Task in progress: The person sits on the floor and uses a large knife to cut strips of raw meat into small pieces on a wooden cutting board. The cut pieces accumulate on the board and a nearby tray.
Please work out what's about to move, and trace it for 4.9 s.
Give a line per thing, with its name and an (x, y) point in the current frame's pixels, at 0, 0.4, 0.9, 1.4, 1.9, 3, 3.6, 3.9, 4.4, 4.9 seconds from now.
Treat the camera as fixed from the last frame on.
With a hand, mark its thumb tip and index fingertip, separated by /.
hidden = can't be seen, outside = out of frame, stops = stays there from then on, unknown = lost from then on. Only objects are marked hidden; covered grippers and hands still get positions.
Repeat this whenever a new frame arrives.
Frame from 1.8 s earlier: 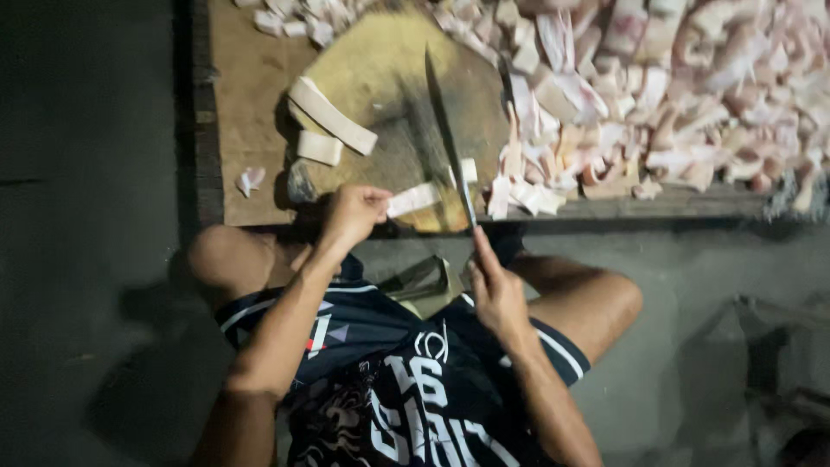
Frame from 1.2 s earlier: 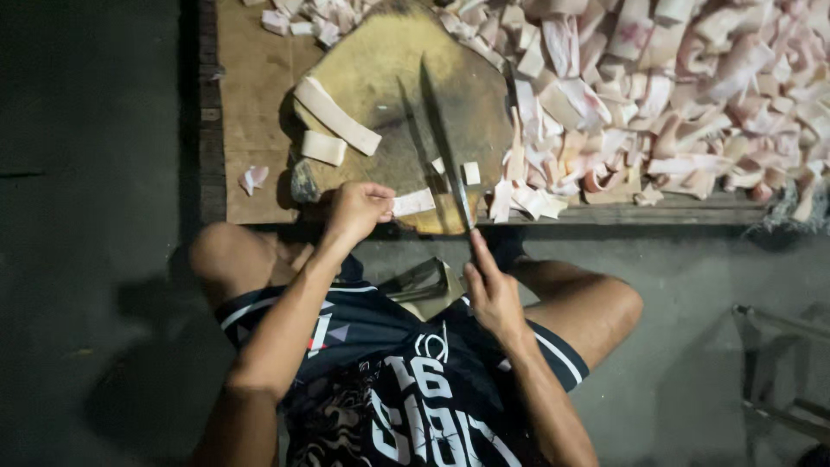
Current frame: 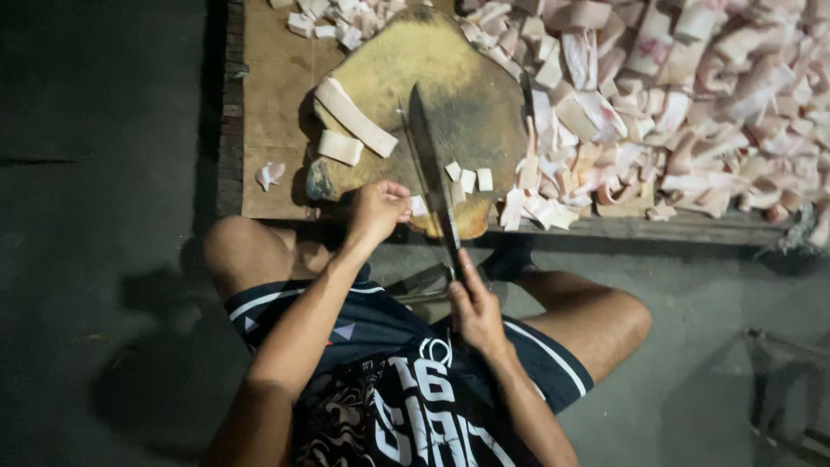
large machete knife: (434, 175) (577, 156) (538, 156) (500, 174) (492, 178) (460, 161) (464, 154) (493, 122) (468, 150) (450, 170)
long pale meat strip: (354, 119) (354, 119) (354, 119) (354, 119) (390, 135) (443, 201) (443, 195) (445, 193) (434, 198) (427, 206)
left hand: (409, 199)/(408, 195) (477, 201)/(474, 165) (361, 9)/outside (421, 91)/(411, 90) (377, 138)/(374, 109) (412, 213)/(402, 201) (400, 203)/(399, 196) stops
right hand: (451, 287)/(462, 252) (527, 282)/(558, 255) (515, 276)/(538, 243) (504, 265)/(519, 232) (501, 259)/(496, 235) (470, 265)/(483, 226) (475, 267)/(483, 230) (507, 280)/(522, 244) (485, 272)/(496, 233) (467, 270)/(475, 233)

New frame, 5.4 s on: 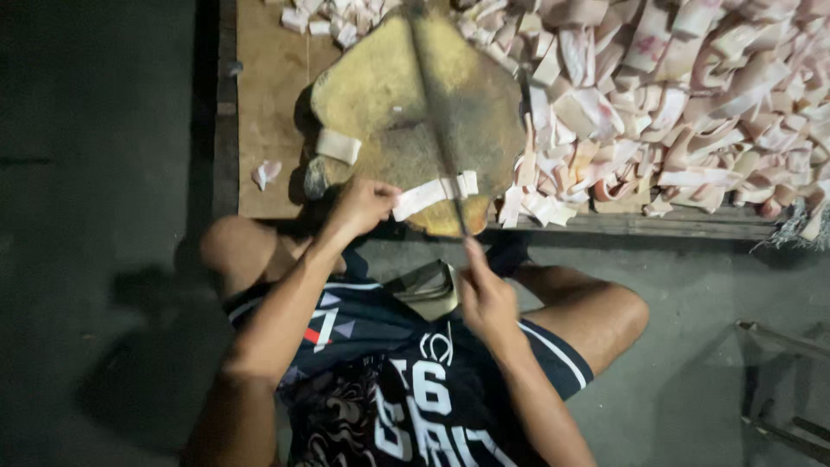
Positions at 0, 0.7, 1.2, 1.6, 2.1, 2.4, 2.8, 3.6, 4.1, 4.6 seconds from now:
large machete knife: (440, 130) (415, 154) (439, 126) (422, 152) (411, 174) (418, 158) (517, 136) (551, 152) (515, 151) (494, 163)
pale meat strip with pink mark: (337, 147) (337, 147) (337, 147) (337, 147) (337, 147) (337, 147) (337, 147) (337, 147) (337, 147) (406, 163)
left hand: (396, 201)/(399, 199) (396, 192)/(395, 187) (396, 189)/(395, 188) (396, 192)/(397, 189) (356, 211)/(355, 209) (404, 184)/(410, 190) (458, 192)/(439, 154) (449, 127)/(462, 111) (396, 101)/(375, 74) (374, 173)/(370, 156)
right hand: (466, 279)/(472, 241) (447, 270)/(450, 230) (463, 288)/(470, 249) (447, 268)/(457, 239) (440, 274)/(445, 236) (445, 276)/(454, 238) (504, 256)/(524, 220) (525, 263)/(548, 231) (505, 255)/(524, 221) (495, 257)/(513, 219)

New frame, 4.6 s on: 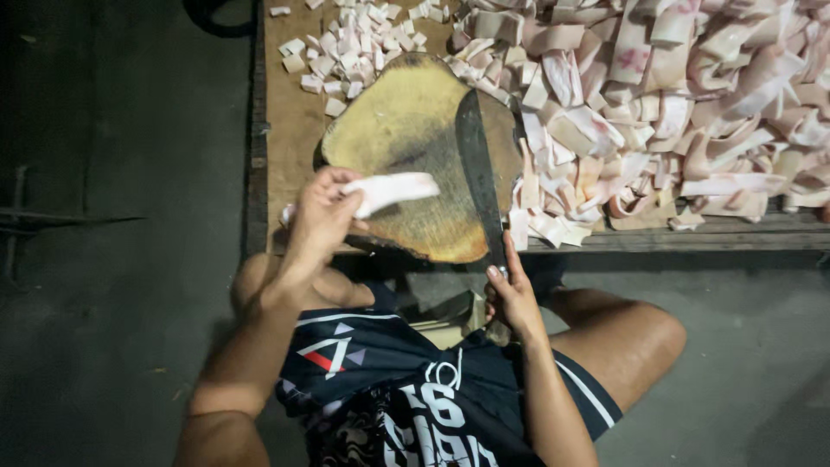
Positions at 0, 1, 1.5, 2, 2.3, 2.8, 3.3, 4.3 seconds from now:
large machete knife: (481, 182) (482, 148) (481, 138) (455, 147) (418, 184) (439, 159) (430, 157) (547, 164)
pale meat strip with pink mark: (392, 189) (433, 228) (432, 221) (427, 230) (429, 223) (426, 231) (420, 226) hidden
left hand: (362, 201)/(358, 187) (405, 231)/(404, 224) (405, 229)/(405, 225) (405, 227)/(405, 220) (407, 226)/(407, 221) (408, 222)/(409, 220) (400, 233)/(403, 227) (466, 206)/(462, 195)
right hand: (489, 273)/(509, 235) (494, 302)/(500, 266) (498, 295)/(508, 258) (489, 289)/(496, 250) (456, 300)/(450, 258) (472, 309)/(471, 270) (471, 310)/(476, 270) (525, 284)/(551, 251)

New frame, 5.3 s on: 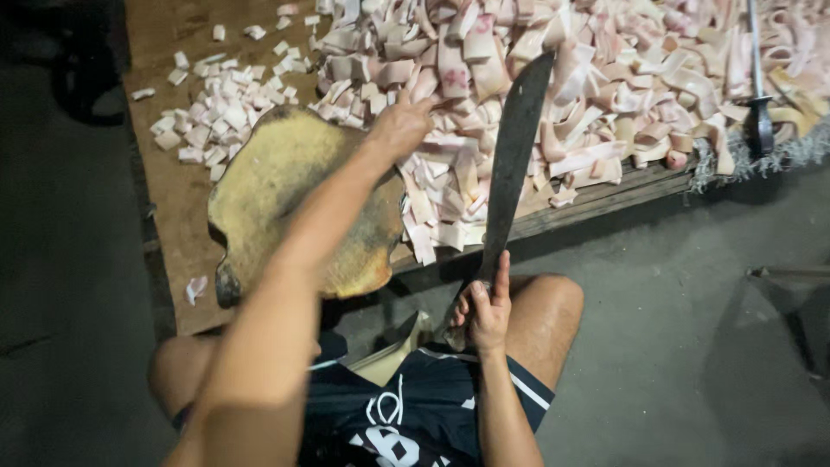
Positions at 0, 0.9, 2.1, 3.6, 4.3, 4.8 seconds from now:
large machete knife: (510, 166) (413, 183) (404, 182) (340, 190) (335, 189) (314, 215)
bunch of pale pink meat strips: (412, 106) (320, 208) (214, 261) stops
narrow white meat strip: hidden hidden (337, 173) (338, 268) (333, 265) (327, 272)
left hand: (419, 127)/(423, 127) (351, 231)/(306, 186) (332, 192)/(338, 196) (305, 281)/(309, 274) stops
right hand: (475, 287)/(508, 254) (423, 296)/(443, 256) (418, 296)/(436, 253) (400, 323)/(398, 281) (397, 340)/(393, 299) (379, 331)/(371, 292)

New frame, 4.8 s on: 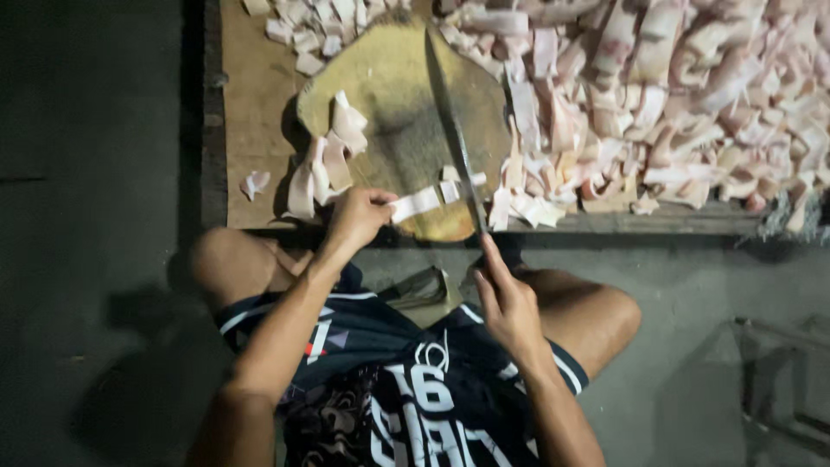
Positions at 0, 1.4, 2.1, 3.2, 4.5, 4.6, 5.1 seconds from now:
large machete knife: (456, 143) (451, 124) (434, 131) (562, 150) (484, 153) (470, 146) (539, 133)
left hand: (393, 204)/(394, 198) (395, 195)/(393, 187) (391, 198)/(387, 186) (459, 132)/(455, 125) (413, 206)/(415, 199) (412, 207)/(412, 200) (409, 215)/(407, 207)
right hand: (481, 279)/(490, 240) (473, 269)/(482, 228) (464, 280)/(475, 240) (517, 273)/(544, 242) (485, 275)/(500, 237) (476, 270)/(490, 233) (516, 288)/(540, 254)

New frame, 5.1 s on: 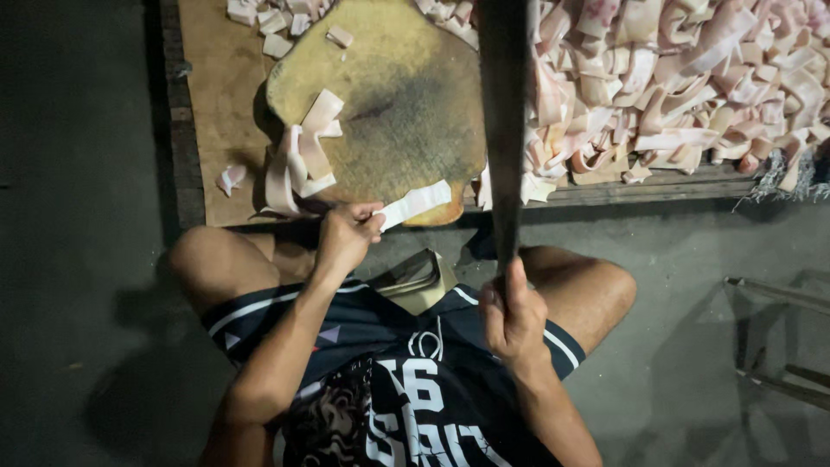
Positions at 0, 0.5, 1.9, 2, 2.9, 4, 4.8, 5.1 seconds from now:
large machete knife: (506, 123) (455, 116) (441, 137) (404, 161) (403, 147) (545, 145) (466, 142) (465, 148)
white meat strip: (412, 205) (409, 209) (404, 210) (404, 202) (397, 214) hidden hidden hidden
left hand: (381, 214)/(380, 205) (380, 212)/(379, 202) (387, 209)/(383, 198) (387, 209)/(384, 202) (378, 202)/(380, 198) (423, 175)/(437, 165) (328, 56)/(354, 43) (397, 123)/(418, 109)
right hand: (490, 288)/(513, 253) (478, 266)/(491, 228) (467, 298)/(473, 262) (443, 288)/(440, 248) (440, 283)/(446, 243) (505, 266)/(528, 235) (469, 261)/(475, 228) (471, 250)/(482, 218)

